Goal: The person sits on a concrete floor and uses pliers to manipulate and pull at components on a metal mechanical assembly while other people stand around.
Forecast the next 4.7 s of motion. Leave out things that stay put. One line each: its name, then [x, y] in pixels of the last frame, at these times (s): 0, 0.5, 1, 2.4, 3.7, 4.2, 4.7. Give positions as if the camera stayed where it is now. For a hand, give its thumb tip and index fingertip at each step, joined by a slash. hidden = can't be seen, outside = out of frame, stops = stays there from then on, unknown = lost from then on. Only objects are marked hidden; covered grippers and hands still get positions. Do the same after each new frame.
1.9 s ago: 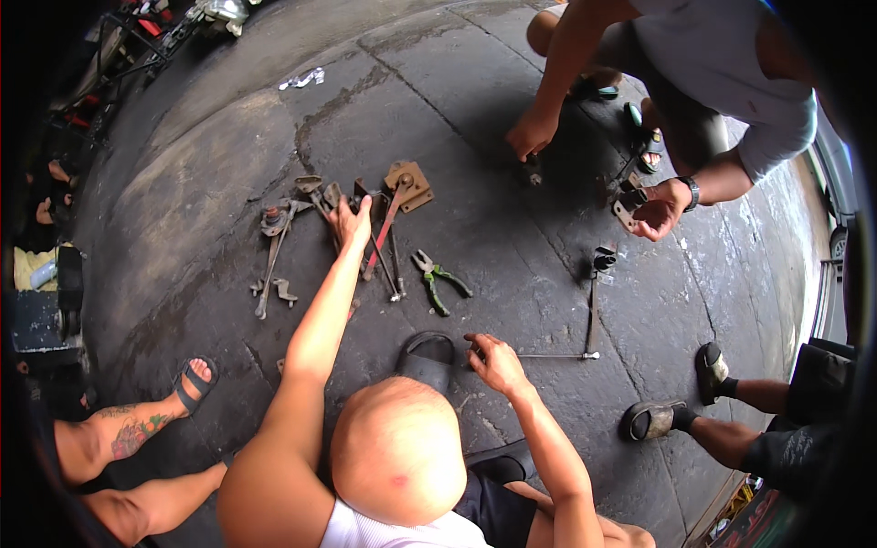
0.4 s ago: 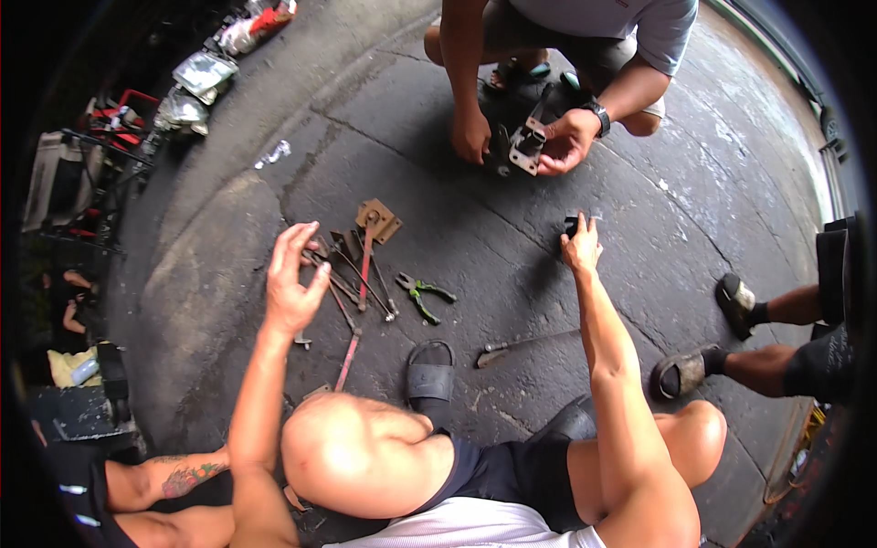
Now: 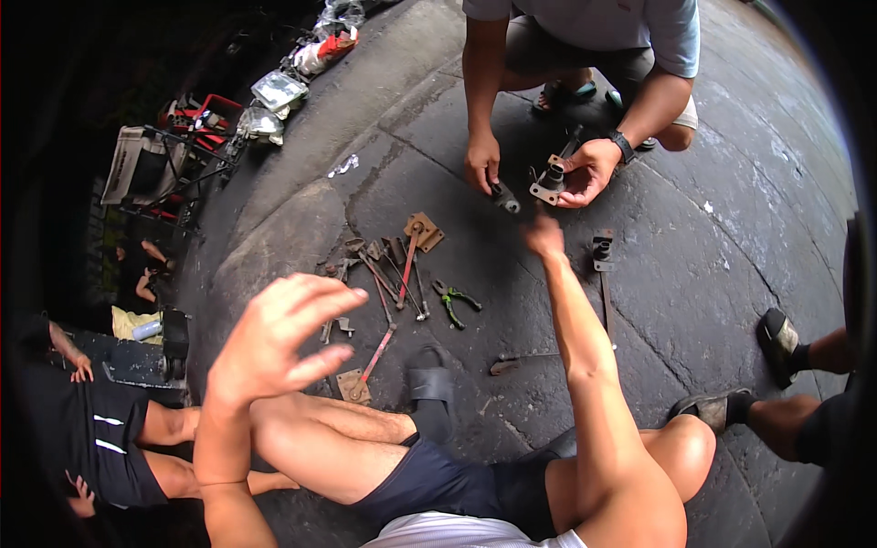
left hand: [344, 351]/[357, 293] [406, 369]/[415, 321] [396, 361]/[407, 307] [405, 368]/[410, 317] [407, 356]/[414, 308] [412, 359]/[420, 311] [404, 360]/[415, 313]
right hand: [530, 221]/[549, 196] [485, 235]/[498, 206] [433, 249]/[428, 238] [505, 324]/[512, 278] stops

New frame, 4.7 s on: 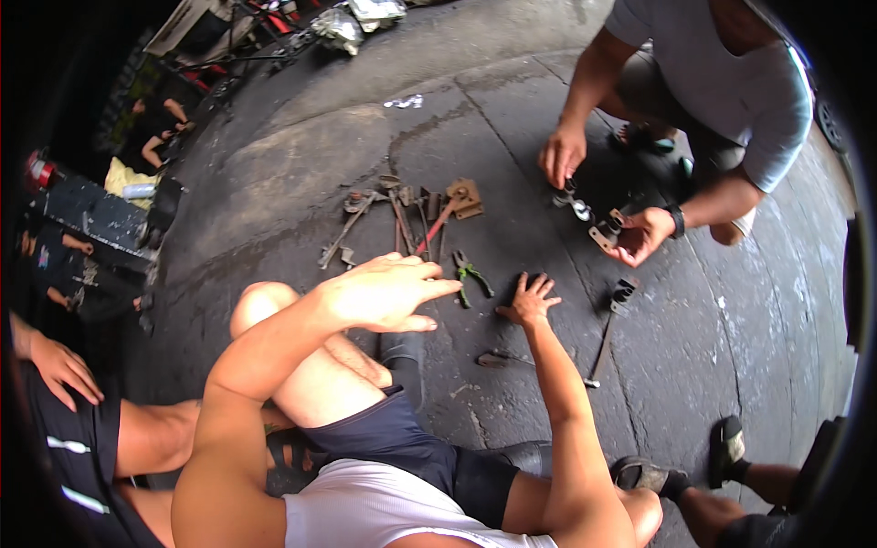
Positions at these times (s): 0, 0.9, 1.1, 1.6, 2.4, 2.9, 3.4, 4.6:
left hand: [429, 329]/[457, 286] [429, 333]/[458, 290] [429, 332]/[458, 289] [430, 332]/[458, 290] [429, 337]/[457, 294] [431, 336]/[460, 294] [426, 307]/[446, 268] [426, 329]/[470, 288]

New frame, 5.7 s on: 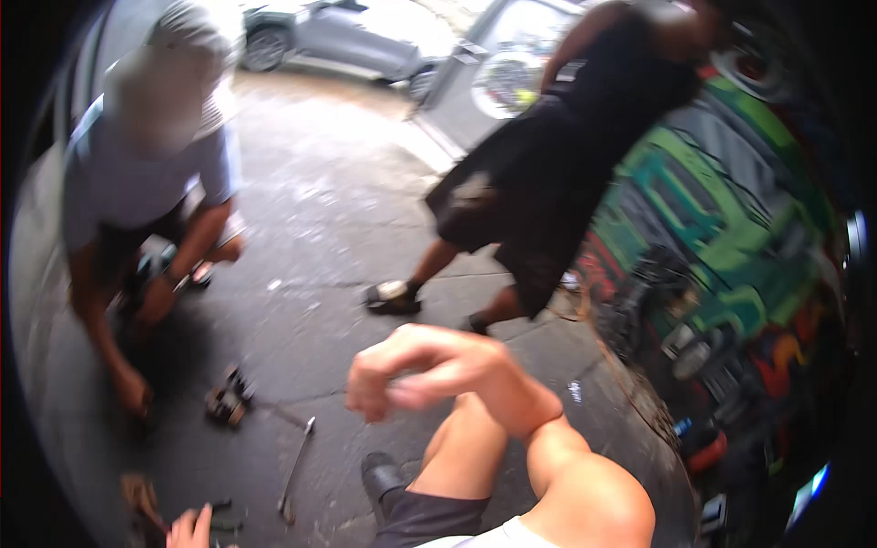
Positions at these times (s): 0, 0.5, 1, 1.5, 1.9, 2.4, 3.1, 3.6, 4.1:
left hand: outside/[207, 507] outside/[211, 544] outside/[221, 546] outside outside/[236, 547] outside/[237, 543] outside/[237, 543] outside/[261, 543] outside/[254, 541]
right hand: [412, 434]/[387, 427] [355, 491]/[318, 469] [359, 478]/[323, 455] [364, 476]/[322, 455] unknown

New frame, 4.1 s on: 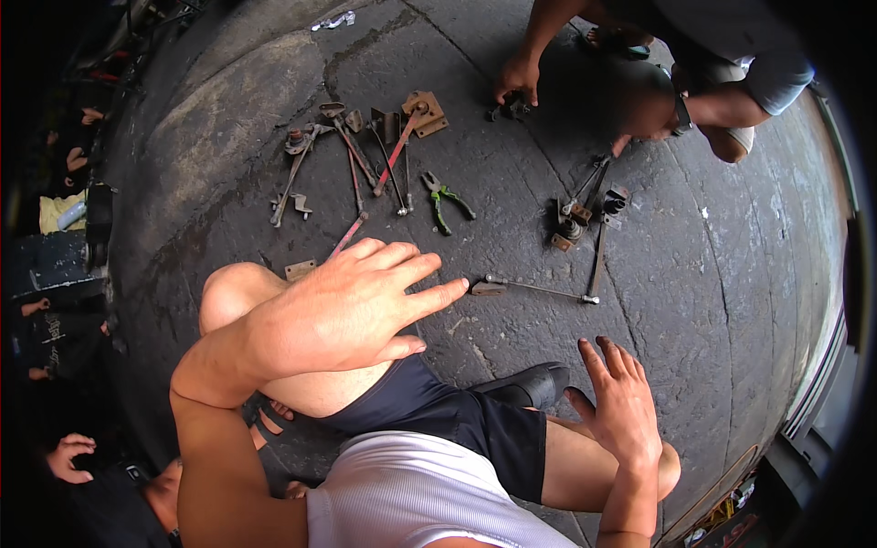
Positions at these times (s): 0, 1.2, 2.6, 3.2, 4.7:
right hand: [574, 392]/[589, 340] [573, 392]/[588, 339] [534, 360]/[552, 317] [535, 341]/[552, 303] [521, 415]/[544, 370]

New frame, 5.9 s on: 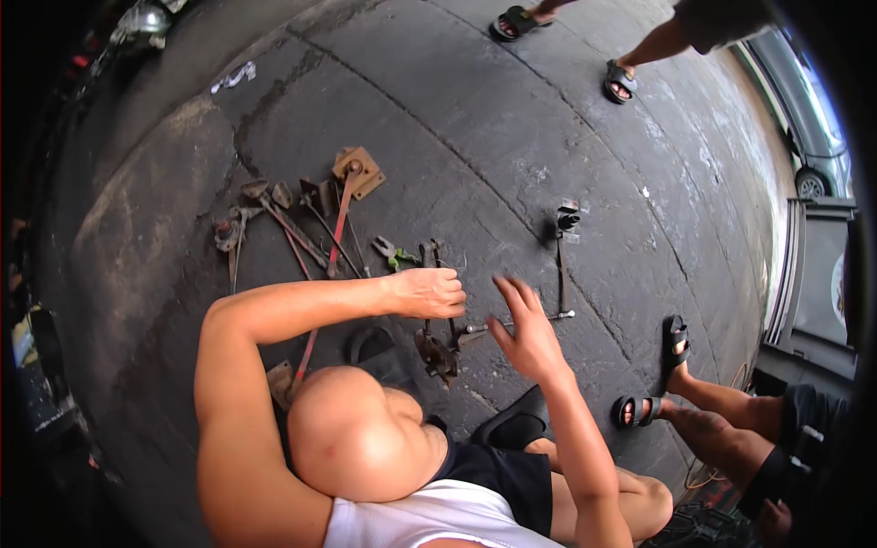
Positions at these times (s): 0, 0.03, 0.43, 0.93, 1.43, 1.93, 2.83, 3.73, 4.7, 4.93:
rod linkage with rusty bracket: [437, 329] [442, 333] [434, 349] [446, 344] [448, 349] [444, 351] [487, 210] [446, 215] [529, 226] [530, 230]
left hand: [448, 306]/[452, 303] [448, 312]/[452, 309] [443, 335]/[449, 327] [448, 337]/[447, 329] [449, 354]/[451, 348] [444, 361]/[445, 354] [465, 237]/[453, 242] [459, 239]/[447, 229] [513, 260]/[517, 246] [509, 257]/[512, 245]
right hand: [503, 332]/[509, 298] [489, 312]/[494, 277] [460, 297]/[460, 288] [463, 303]/[455, 293] [473, 310]/[459, 298] [490, 317]/[478, 305] [545, 326]/[552, 312] [565, 293]/[573, 299] [587, 295]/[580, 306] [578, 301]/[572, 312]

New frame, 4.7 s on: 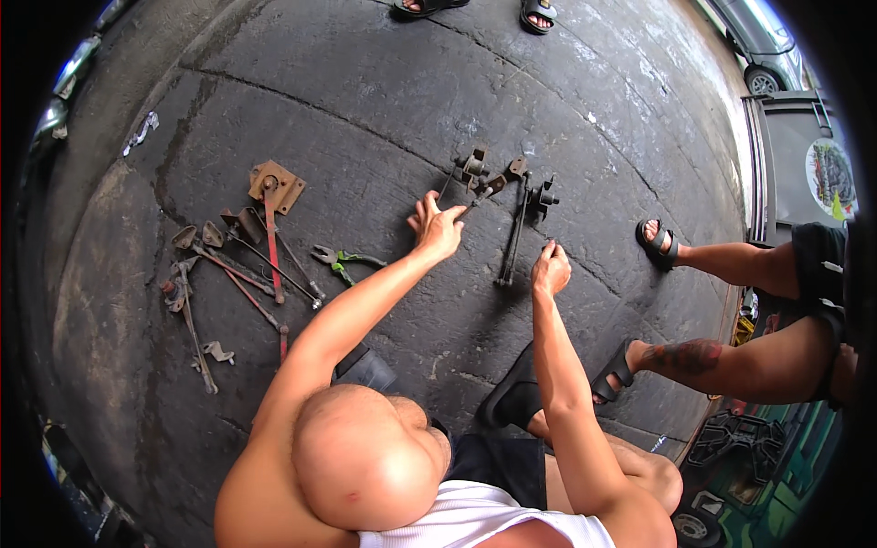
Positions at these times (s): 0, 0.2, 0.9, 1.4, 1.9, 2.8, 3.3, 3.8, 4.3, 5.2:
rod linkage with rusty bracket: [469, 185] [471, 189] [451, 221] [443, 209] [455, 222] [483, 174] [490, 187] stops
left hand: [461, 225]/[461, 210] [456, 223]/[457, 210] [437, 230]/[425, 223] [421, 213]/[430, 220] [448, 268]/[424, 217] [482, 215]/[460, 185] [477, 274]/[473, 231] [342, 288]/[319, 275] [343, 268]/[331, 269] [320, 280]/[309, 277]
right hand: [551, 240]/[546, 253] [543, 249]/[540, 262] [470, 205]/[478, 208] [481, 223]/[485, 224] [495, 214]/[492, 222] [530, 275]/[524, 281] [480, 260]/[474, 260] [400, 250]/[394, 252] [403, 258]/[396, 257] [336, 260]/[336, 250]

